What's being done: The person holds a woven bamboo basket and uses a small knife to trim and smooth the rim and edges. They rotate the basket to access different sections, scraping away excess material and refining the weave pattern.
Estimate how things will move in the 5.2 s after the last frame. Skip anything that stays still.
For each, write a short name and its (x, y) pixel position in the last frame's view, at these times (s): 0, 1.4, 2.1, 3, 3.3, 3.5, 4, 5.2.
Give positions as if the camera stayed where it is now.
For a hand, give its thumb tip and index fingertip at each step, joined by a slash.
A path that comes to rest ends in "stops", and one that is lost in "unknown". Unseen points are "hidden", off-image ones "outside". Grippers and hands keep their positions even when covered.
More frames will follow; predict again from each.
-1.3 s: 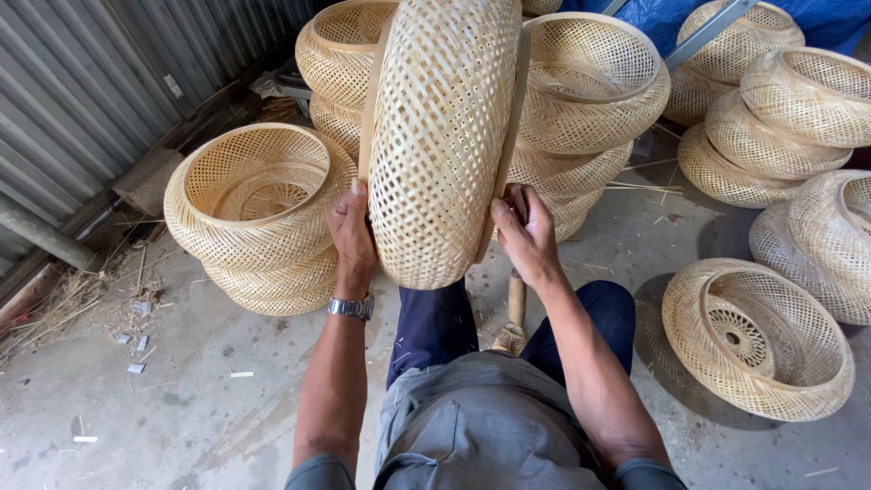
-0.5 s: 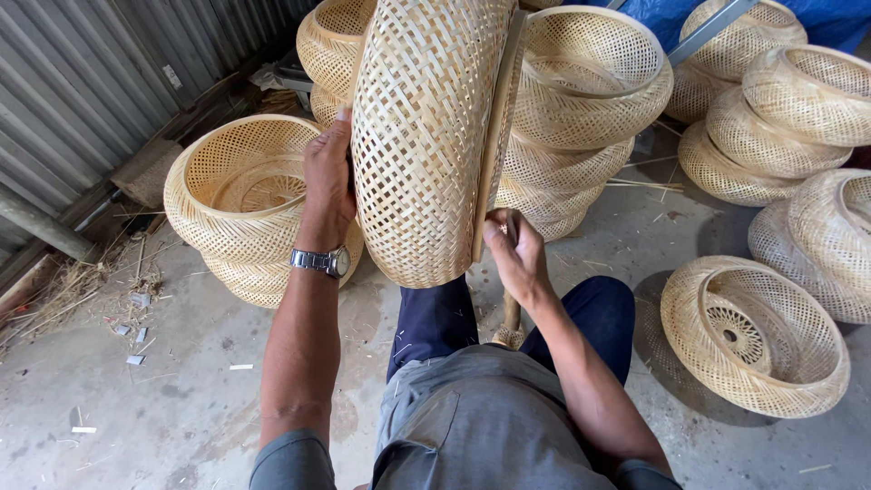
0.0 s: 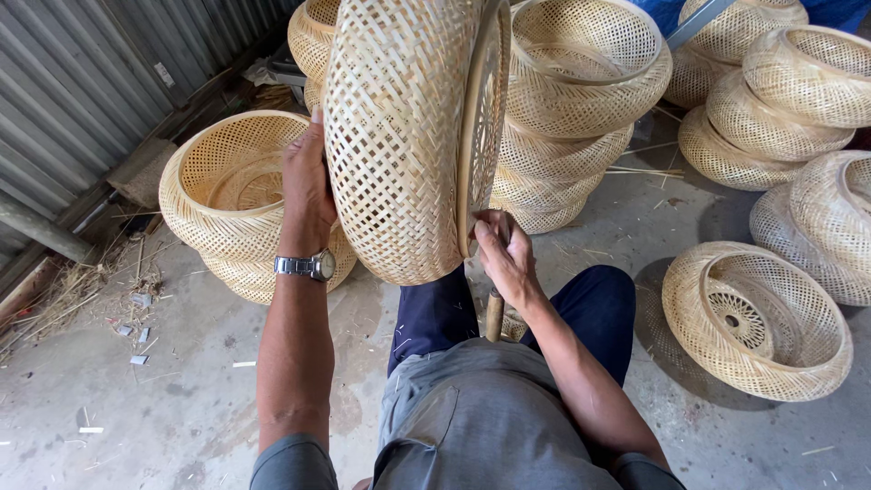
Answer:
round woven bamboo basket: (412, 129) (396, 136) (391, 140) (410, 137) (407, 120) (403, 130) (414, 131) (434, 140)
small knife with wooden handle: (498, 278) (494, 277) (524, 293) (506, 284) (505, 236) (511, 226) (517, 223) (528, 243)
left hand: (316, 113)/(345, 116) (296, 133)/(324, 130) (292, 138)/(322, 139) (311, 150)/(340, 155) (321, 163)/(347, 161) (317, 133)/(340, 133) (326, 164)/(348, 196) (345, 111)/(370, 119)
right hand: (481, 225)/(473, 223) (479, 224)/(478, 232) (493, 247)/(499, 230) (463, 254)/(469, 251) (475, 199)/(479, 204) (472, 183)/(477, 185) (484, 180)/(483, 182) (509, 189)/(505, 184)

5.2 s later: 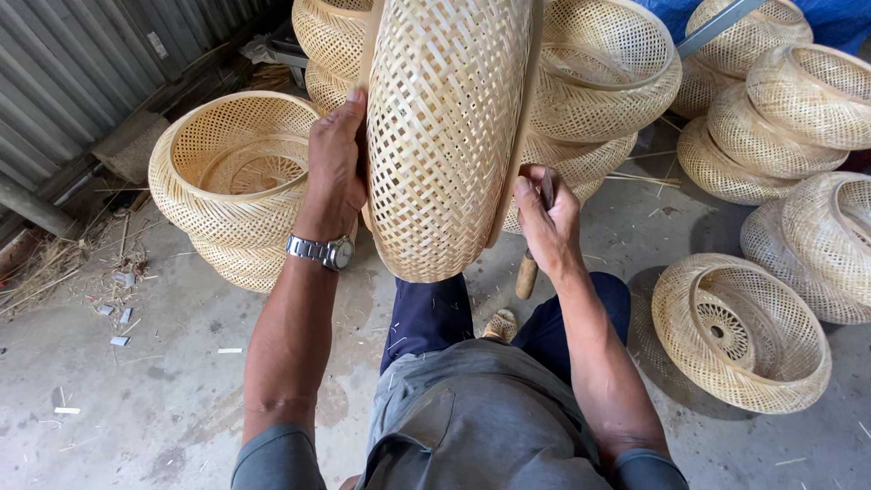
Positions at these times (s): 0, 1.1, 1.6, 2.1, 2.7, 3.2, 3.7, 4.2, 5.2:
round woven bamboo basket: (446, 125) (442, 119) (433, 118) (419, 117) (417, 117) (427, 113) (419, 113) (439, 112) (409, 105)
small knife with wooden handle: (536, 237) (536, 203) (529, 220) (529, 275) (517, 229) (527, 195) (520, 245) (519, 254) (566, 259)
left hand: (355, 89)/(380, 99) (347, 132)/(373, 133) (342, 132)/(365, 131) (331, 134)/(354, 128) (337, 130)/(365, 132) (340, 150)/(367, 145) (339, 143)/(366, 138) (358, 155)/(379, 163) (394, 184)/(414, 182)
right hand: (521, 181)/(515, 175) (522, 142)/(517, 135) (517, 158)/(516, 166) (498, 230)/(513, 243) (493, 184)/(492, 186) (503, 138)/(501, 133) (495, 201)/(494, 200) (500, 207)/(498, 206) (529, 218)/(525, 167)

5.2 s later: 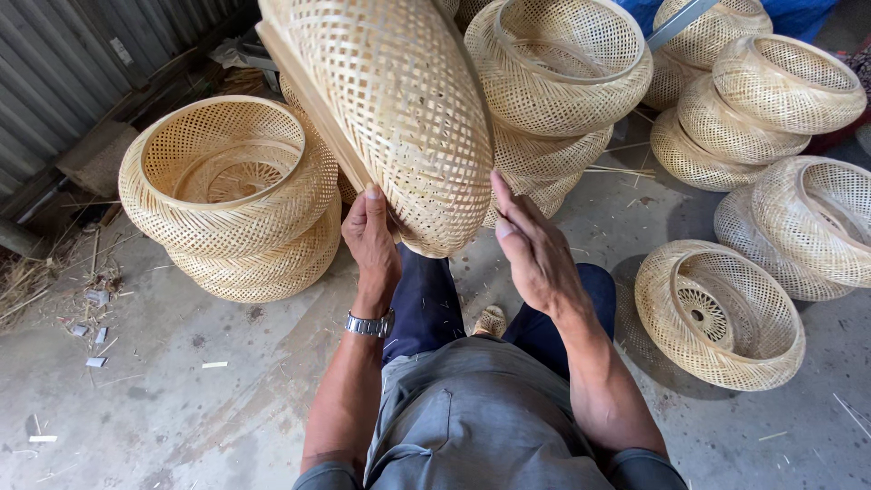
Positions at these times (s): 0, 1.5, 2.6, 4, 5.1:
round woven bamboo basket: (384, 112) (379, 114) (396, 113) (406, 128) (413, 117)
small knife with wooden handle: (547, 259) (530, 232) (525, 275) (509, 163) (497, 228)
left hand: (372, 191)/(392, 188) (379, 207)/(399, 203) (332, 127)/(356, 127) (309, 101)/(330, 121) (322, 138)/(349, 151)
right hand: (508, 219)/(502, 169) (454, 194)/(461, 125) (511, 224)/(497, 221) (492, 94)/(491, 107) (477, 174)/(478, 197)

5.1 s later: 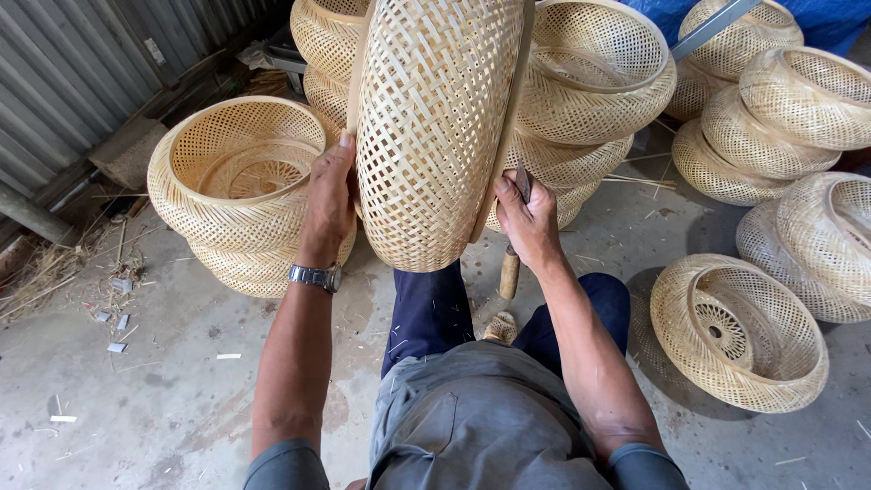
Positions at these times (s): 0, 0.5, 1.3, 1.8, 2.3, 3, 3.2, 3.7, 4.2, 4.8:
round woven bamboo basket: (437, 120) (437, 128) (442, 119) (433, 121) (425, 121) (422, 120) (424, 122) (422, 125) (414, 124) (409, 120)
small knife with wooden handle: (516, 234) (526, 215) (518, 230) (548, 225) (514, 309) (496, 263) (497, 261) (502, 264) (524, 260) (494, 270)
left hand: (347, 138)/(373, 151) (344, 112)/(364, 135) (346, 119)/(369, 137) (341, 118)/(366, 123) (336, 139)/(360, 137) (338, 147)/(365, 147) (341, 149)/(364, 150) (340, 153)/(366, 153) (333, 154)/(359, 152) (331, 155)/(357, 152)
right hand: (499, 179)/(498, 202) (514, 162)/(507, 175) (495, 180)/(493, 193) (511, 179)/(511, 148) (531, 238)/(495, 235) (471, 203)/(496, 143) (469, 200)/(492, 141) (475, 195)/(480, 151) (531, 186)/(534, 146) (484, 203)/(491, 151)

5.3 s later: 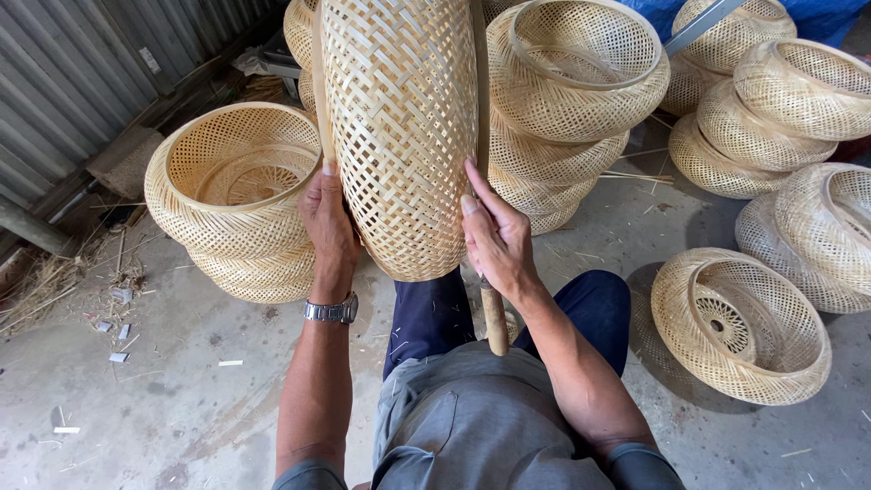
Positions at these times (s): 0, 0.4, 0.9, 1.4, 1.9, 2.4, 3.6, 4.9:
round woven bamboo basket: (400, 129) (384, 128) (389, 128) (401, 127) (414, 133) (420, 133) stops
small knife with wooden handle: (486, 269) (526, 256) (505, 291) (516, 255) (505, 221) (498, 258) (509, 247) (508, 254)
left hand: (326, 167)/(351, 164) (308, 163)/(334, 160) (294, 152)/(321, 148) (307, 155)/(331, 149) (318, 157)/(344, 155) (324, 160)/(350, 159) (333, 160)/(359, 164) (329, 160)/(356, 165)
right hand: (469, 207)/(469, 166) (521, 195)/(528, 161) (486, 234)/(479, 229) (469, 228)/(473, 168) (446, 206)/(446, 139) (423, 234)/(410, 197) (441, 226)/(426, 175) (433, 247)/(405, 211)

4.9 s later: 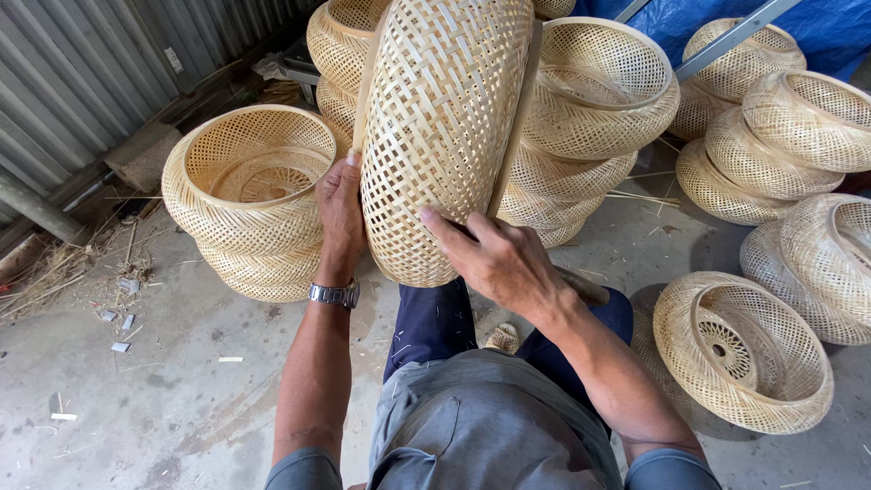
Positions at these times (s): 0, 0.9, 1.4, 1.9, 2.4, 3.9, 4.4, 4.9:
small knife with wooden handle: (524, 259) (523, 242) (523, 250) (560, 266) (517, 279) (523, 260) (531, 230) (532, 246)
left hand: (352, 156)/(377, 164) (354, 159)/(379, 164) (356, 162)/(380, 163) (355, 161)/(378, 163) (357, 157)/(380, 164) (364, 149)/(384, 159) (361, 136)/(372, 166) (360, 161)/(382, 160)
right hand: (449, 248)/(426, 210) (460, 228)/(467, 161) (456, 227)/(443, 184) (544, 208)/(550, 173) (493, 223)/(488, 215) (508, 204)/(500, 193) (516, 173)/(508, 159) (510, 191)/(519, 166)

